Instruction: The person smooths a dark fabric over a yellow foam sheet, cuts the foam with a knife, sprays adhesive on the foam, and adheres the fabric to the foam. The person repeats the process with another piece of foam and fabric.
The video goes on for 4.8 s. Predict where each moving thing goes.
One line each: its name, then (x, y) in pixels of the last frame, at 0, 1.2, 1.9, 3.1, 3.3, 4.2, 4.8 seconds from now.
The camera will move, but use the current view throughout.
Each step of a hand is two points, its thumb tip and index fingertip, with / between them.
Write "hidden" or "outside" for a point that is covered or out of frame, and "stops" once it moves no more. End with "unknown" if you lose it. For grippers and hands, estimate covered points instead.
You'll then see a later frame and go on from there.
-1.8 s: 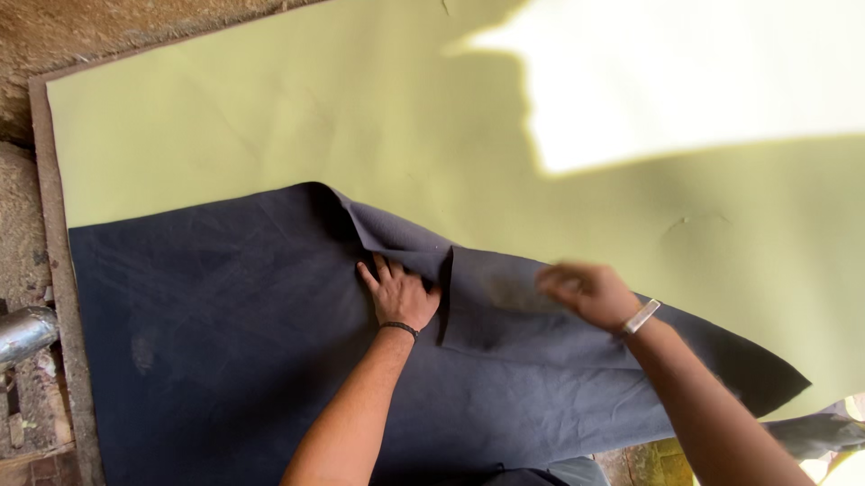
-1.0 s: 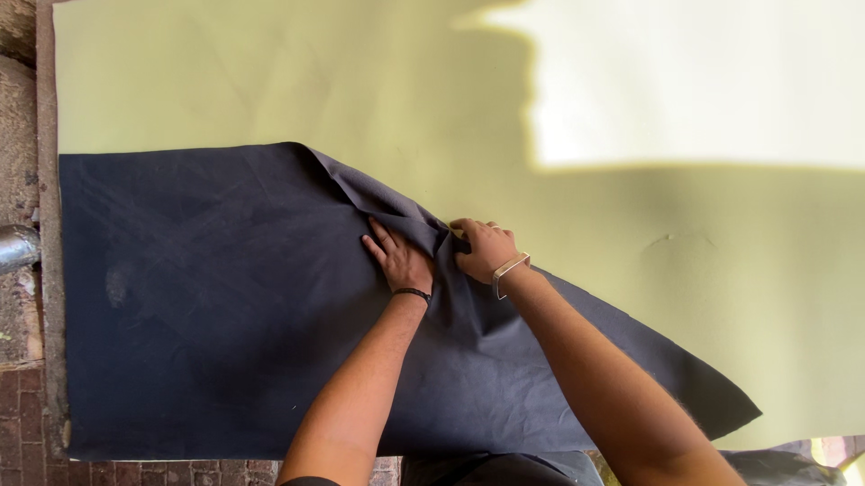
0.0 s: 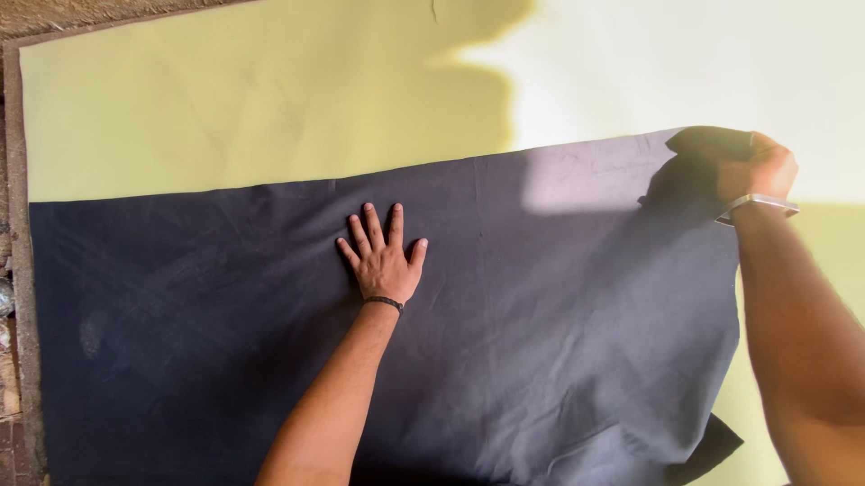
dark grey fabric sheet: (399, 324) (387, 324) (372, 342) (397, 308) stops
left hand: (423, 242)/(396, 205) (576, 395)/(569, 341) (595, 477)/(600, 427) (401, 226)/(372, 185) (404, 222)/(369, 177) (418, 445)/(407, 399) (240, 319)/(217, 278)
right hand: (717, 154)/(730, 151) (708, 428)/(695, 439) (711, 481)/(712, 482) (599, 117)/(645, 77) (556, 184)/(587, 141) (641, 353)/(713, 342) (226, 335)/(236, 282)

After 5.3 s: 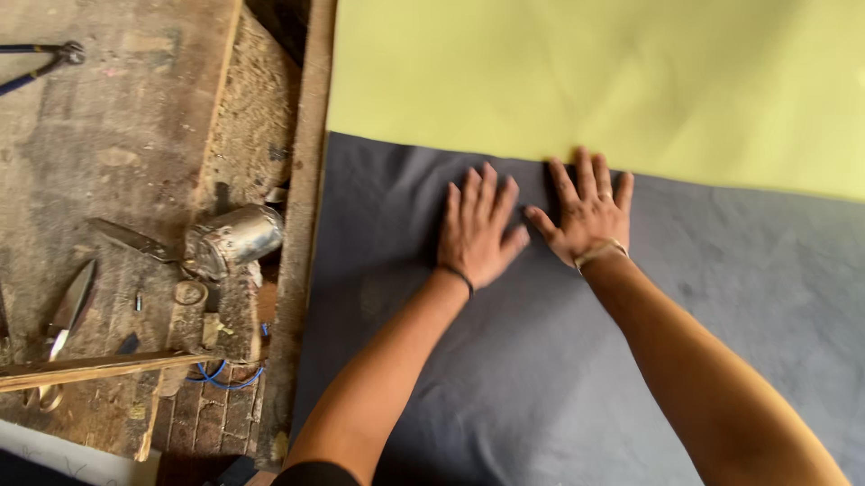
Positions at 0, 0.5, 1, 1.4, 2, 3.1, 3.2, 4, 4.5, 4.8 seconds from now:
long thin knife blade: hidden (5, 304) (5, 304) (5, 304) (5, 304) (62, 304) (60, 305) (319, 322) (453, 187) (421, 135)
left hand: (525, 230)/(510, 177) (384, 161)/(341, 129) (396, 415)/(364, 378) (408, 443)/(376, 409) (362, 467)/(326, 441) (58, 391)/(46, 376) (63, 393)/(51, 378) (307, 437)/(301, 424) (394, 227)/(379, 178) (360, 172)/(322, 128)
right hand: (525, 211)/(554, 156) (527, 195)/(555, 141) (529, 337)/(546, 284) outside outside (457, 443)/(475, 456) (458, 444)/(475, 457) (329, 437)/(334, 410) (487, 263)/(489, 257) (477, 164)/(482, 160)

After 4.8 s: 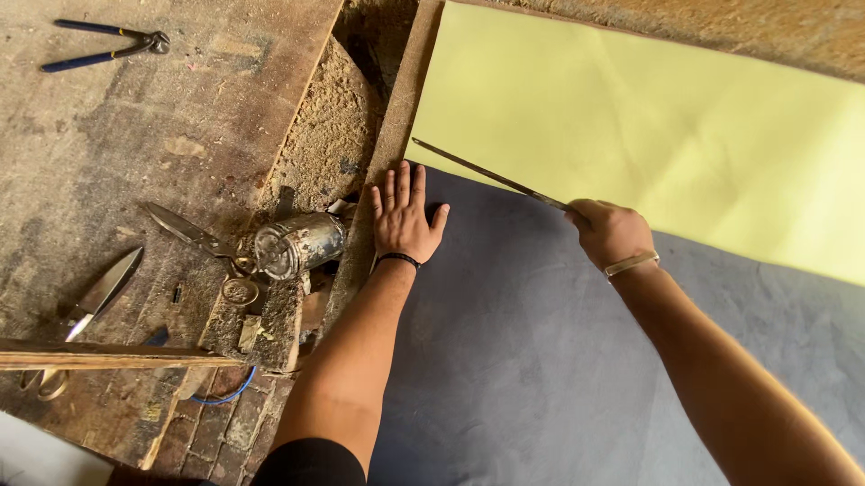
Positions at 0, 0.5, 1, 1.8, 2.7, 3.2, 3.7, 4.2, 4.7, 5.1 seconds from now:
long thin knife blade: (503, 181) (468, 178) (460, 174) (465, 175) (512, 185) (616, 214) (747, 251) (839, 268) outside outside
left hand: (445, 206)/(417, 164) (440, 210)/(411, 168) (439, 207)/(408, 168) (438, 209)/(409, 167) (439, 206)/(408, 165) (452, 202)/(417, 168) (708, 318)/(668, 274) (712, 315)/(680, 270) (816, 345)/(791, 299) outside
right hand: (568, 212)/(571, 209) (529, 194)/(535, 196) (520, 190)/(527, 181) (523, 192)/(528, 194) (578, 198)/(576, 200) (702, 245)/(698, 245) (821, 271)/(799, 268) outside outside outside

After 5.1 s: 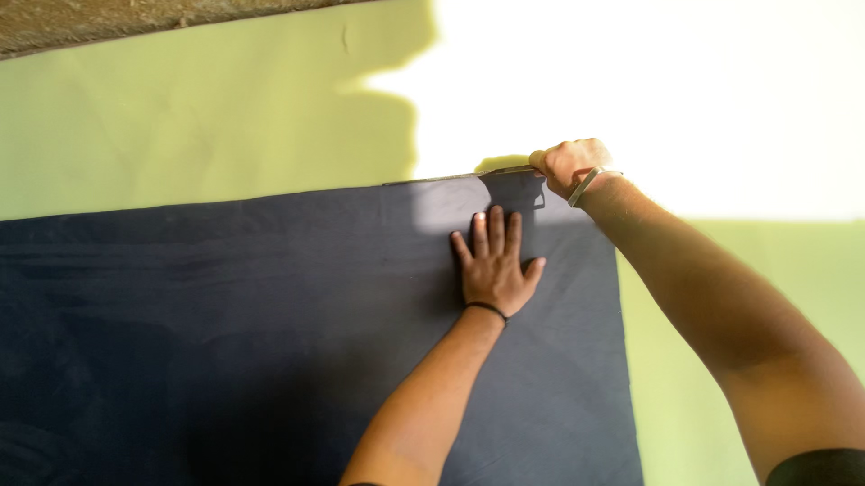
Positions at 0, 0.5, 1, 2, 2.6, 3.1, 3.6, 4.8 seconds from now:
long thin knife blade: (473, 175) (612, 160) (701, 174) (610, 200) (612, 283) outside outside (213, 437)
left hand: (542, 260)/(514, 214) (538, 259)/(518, 213) (528, 246)/(507, 202) (578, 278)/(549, 233) (574, 287)/(543, 238) (533, 453)/(520, 406) outside/(471, 476) outside
right hand: (553, 169)/(550, 172) (694, 153)/(677, 156) (704, 247)/(711, 231) (619, 277)/(621, 239) (624, 368)/(625, 328) outside outside (251, 482)/(254, 442)

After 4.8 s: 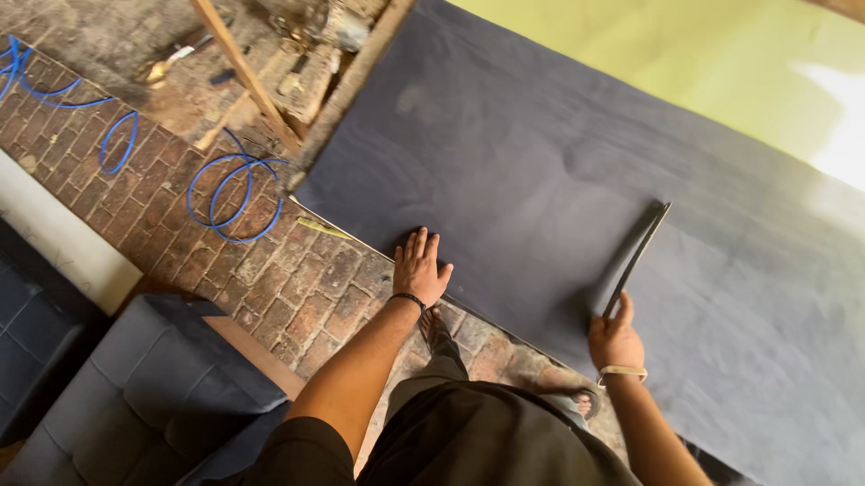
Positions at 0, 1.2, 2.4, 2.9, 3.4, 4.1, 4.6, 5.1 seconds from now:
dark grey fabric sheet: (608, 229) (608, 229) (610, 217) (680, 285) (691, 300) (753, 276) stops
long thin knife blade: (635, 263) (287, 85) (270, 53) stops
metal spray gun with cup: (331, 24) (331, 24) (331, 24) (331, 24) (331, 24) (331, 24) (331, 24) (361, 8)
left hand: (449, 265)/(433, 234) (332, 199)/(333, 196) (397, 150)/(393, 130) (578, 276)/(589, 268) (589, 257)/(593, 243) (515, 256)/(513, 241) (375, 66)/(342, 44) (377, 35)/outside
right hand: (593, 317)/(621, 290) (281, 87)/(299, 81) (539, 255)/(539, 252) (659, 271)/(661, 265) outside (577, 272)/(579, 246) (473, 210)/(502, 150) (470, 203)/(501, 149)

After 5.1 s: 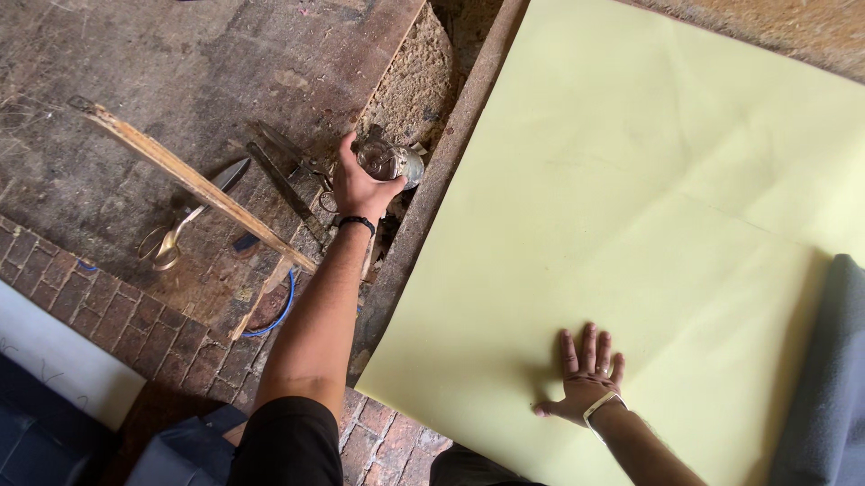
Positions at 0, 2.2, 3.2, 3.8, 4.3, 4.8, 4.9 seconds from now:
metal spray gun with cup: (387, 163) outside outside outside outside outside outside
blue air hose: (277, 313) (287, 422) (290, 445) outside outside outside outside
left hand: (404, 181)/(353, 135) outside outside outside outside outside outside
right hand: (537, 414)/(567, 330) outside outside outside outside (858, 439)/(861, 422) (848, 428)/(850, 411)

